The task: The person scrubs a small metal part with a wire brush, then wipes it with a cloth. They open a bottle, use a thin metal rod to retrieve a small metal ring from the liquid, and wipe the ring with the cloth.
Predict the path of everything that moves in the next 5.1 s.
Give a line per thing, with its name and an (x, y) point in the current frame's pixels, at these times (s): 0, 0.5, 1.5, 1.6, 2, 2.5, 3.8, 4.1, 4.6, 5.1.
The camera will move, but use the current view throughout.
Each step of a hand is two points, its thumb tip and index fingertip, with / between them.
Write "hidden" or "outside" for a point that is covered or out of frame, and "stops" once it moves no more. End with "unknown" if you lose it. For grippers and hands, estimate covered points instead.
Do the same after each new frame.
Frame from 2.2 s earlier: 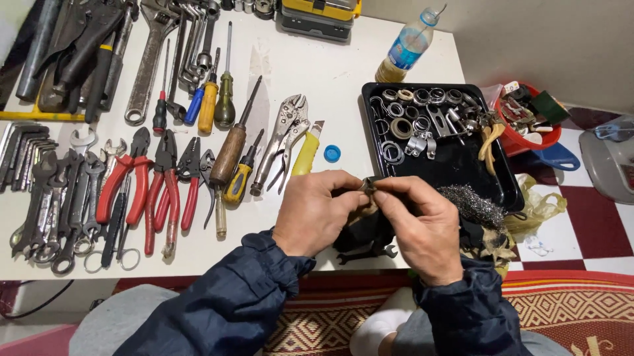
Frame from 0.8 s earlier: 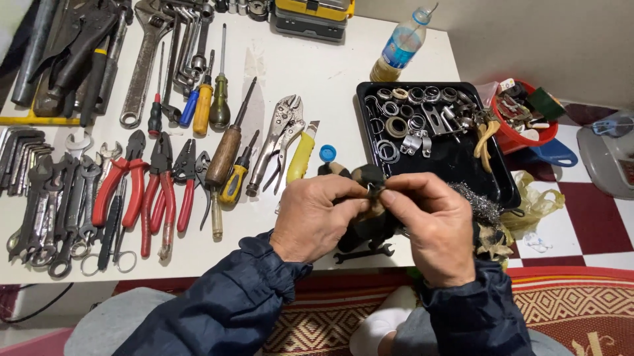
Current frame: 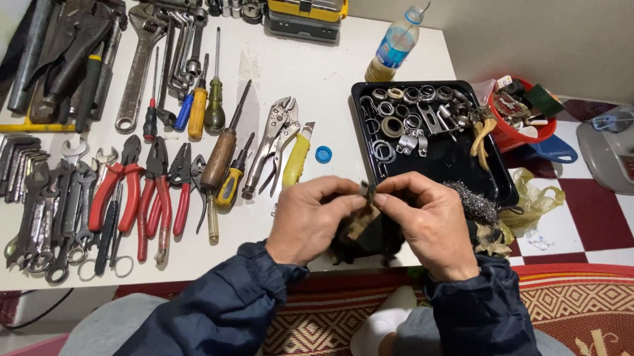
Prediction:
black and tan cloth: (369, 225) (368, 214) (374, 236) (378, 240) (375, 244) (374, 251) (362, 244) (361, 238) (367, 231) (390, 214)
small silver metal ring clamp: (367, 191) (366, 191) (381, 200) (383, 201) (387, 204) (391, 208) (385, 213) (383, 207) (377, 195) (372, 195)
left hand: (361, 201)/(361, 191) (362, 203)/(364, 195) (383, 219)/(378, 200) (386, 219)/(381, 202) (384, 202)/(379, 203) (380, 208)/(379, 204) (374, 210)/(380, 189) (372, 196)/(368, 173) (372, 207)/(376, 200) (363, 198)/(374, 193)
right hand: (376, 201)/(377, 191) (385, 188)/(389, 179) (399, 200)/(399, 182) (400, 201)/(401, 183) (393, 215)/(392, 196) (399, 219)/(395, 205) (394, 233)/(389, 232) (393, 224)/(388, 219) (381, 219)/(379, 210) (426, 205)/(428, 172)

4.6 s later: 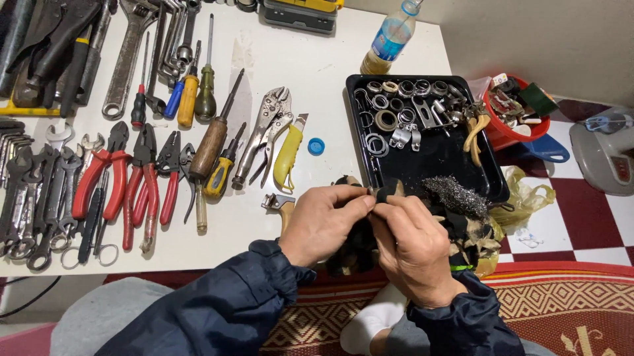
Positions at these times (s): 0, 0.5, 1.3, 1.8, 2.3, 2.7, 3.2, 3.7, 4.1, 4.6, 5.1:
black and tan cloth: (361, 229) (385, 212) (376, 223) (369, 239) (366, 237) (379, 224) (362, 234) (359, 239) (359, 243) stops
small silver metal ring clamp: (371, 193) (367, 192) (370, 213) (382, 206) (381, 202) (368, 203) (366, 213) (363, 214) (365, 206) (367, 208) (366, 214)
right hand: (375, 217)/(374, 208) (421, 204)/(425, 170) (399, 208)/(401, 195) (388, 213)/(388, 204) (380, 210)/(381, 199) (406, 206)/(411, 192) (370, 211)/(364, 209) (371, 213)/(366, 205) (379, 213)/(375, 208) (373, 217)/(365, 211) (374, 217)/(366, 212)

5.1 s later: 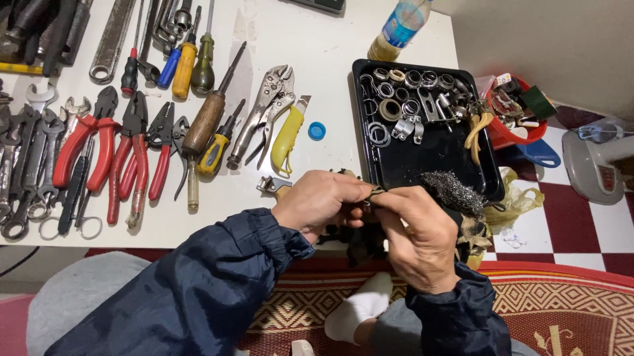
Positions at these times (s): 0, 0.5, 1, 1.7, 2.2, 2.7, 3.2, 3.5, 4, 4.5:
black and tan cloth: (365, 229) (378, 220) (385, 218) (390, 210) (365, 227) (372, 226) (369, 228) (379, 219) (379, 226) (374, 220)
small silver metal ring clamp: (369, 200) (371, 204) (375, 198) (353, 180) (363, 191) (375, 203) (371, 203) (383, 197) (384, 203) (385, 203)
left hand: (366, 188)/(371, 188) (369, 191)/(375, 195) (366, 193)/(374, 193) (358, 186)/(365, 176) (352, 190)/(361, 161) (369, 213)/(373, 202) (369, 204)/(370, 198) (375, 202)/(377, 192) (380, 207)/(379, 199) (374, 210)/(376, 203)
right hand: (380, 203)/(373, 197) (386, 204)/(388, 195) (392, 195)/(386, 190) (428, 194)/(428, 182) (372, 215)/(367, 199) (391, 195)/(402, 174) (381, 204)/(383, 190) (403, 191)/(404, 176) (402, 189)/(400, 180) (381, 200)/(384, 189)

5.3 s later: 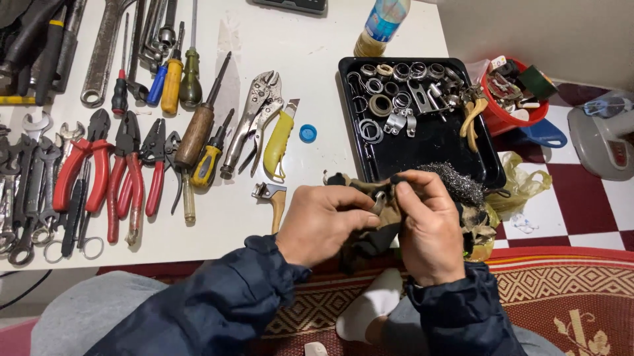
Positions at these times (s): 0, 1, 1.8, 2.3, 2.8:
black and tan cloth: (376, 222) (377, 241) (369, 234) (364, 230) (369, 218)
left hand: (373, 220)/(374, 210) (380, 225)/(377, 212) (384, 225)/(379, 207) (375, 215)/(371, 203) (376, 214)/(371, 192)
right hand: (399, 188)/(397, 177) (394, 192)/(394, 182) (398, 187)/(391, 179) (386, 207)/(379, 180) (391, 221)/(392, 209)

